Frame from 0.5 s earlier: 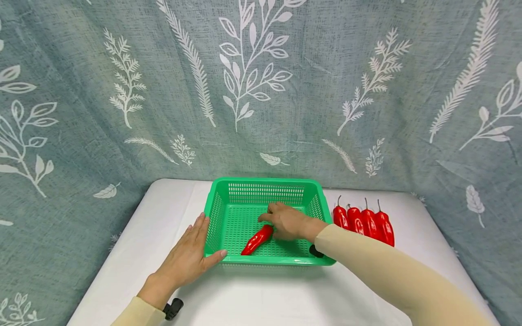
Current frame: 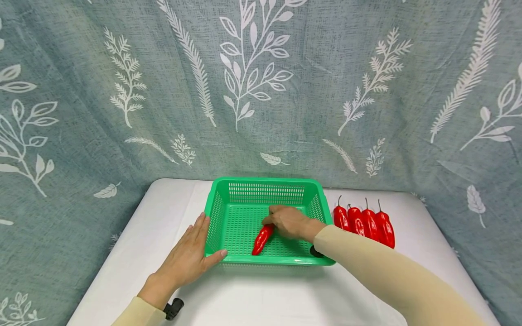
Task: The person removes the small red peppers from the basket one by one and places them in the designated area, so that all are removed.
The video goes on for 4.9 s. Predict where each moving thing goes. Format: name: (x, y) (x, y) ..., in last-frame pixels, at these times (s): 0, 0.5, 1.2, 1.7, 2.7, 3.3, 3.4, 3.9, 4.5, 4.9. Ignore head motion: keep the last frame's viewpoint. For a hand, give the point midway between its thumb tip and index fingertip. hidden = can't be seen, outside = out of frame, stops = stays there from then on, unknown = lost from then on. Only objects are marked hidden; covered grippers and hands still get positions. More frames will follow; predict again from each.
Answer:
small red pepper: (263, 238) (267, 240) (258, 235) (251, 234) (256, 226) (260, 218) (261, 217) (267, 214) (276, 211) (281, 210)
right hand: (276, 223) (271, 215) (263, 221) (253, 225) (252, 220) (257, 210) (258, 209) (265, 203) (274, 198) (280, 196)

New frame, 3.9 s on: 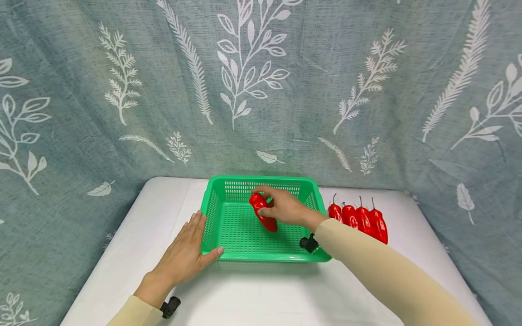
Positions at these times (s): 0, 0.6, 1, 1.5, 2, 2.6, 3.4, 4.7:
small red pepper: (263, 212) (272, 209) (277, 208) (286, 207) (297, 204) (315, 205) (354, 203) (396, 221)
right hand: (261, 201) (271, 196) (276, 194) (285, 192) (297, 189) (314, 188) (353, 189) (395, 205)

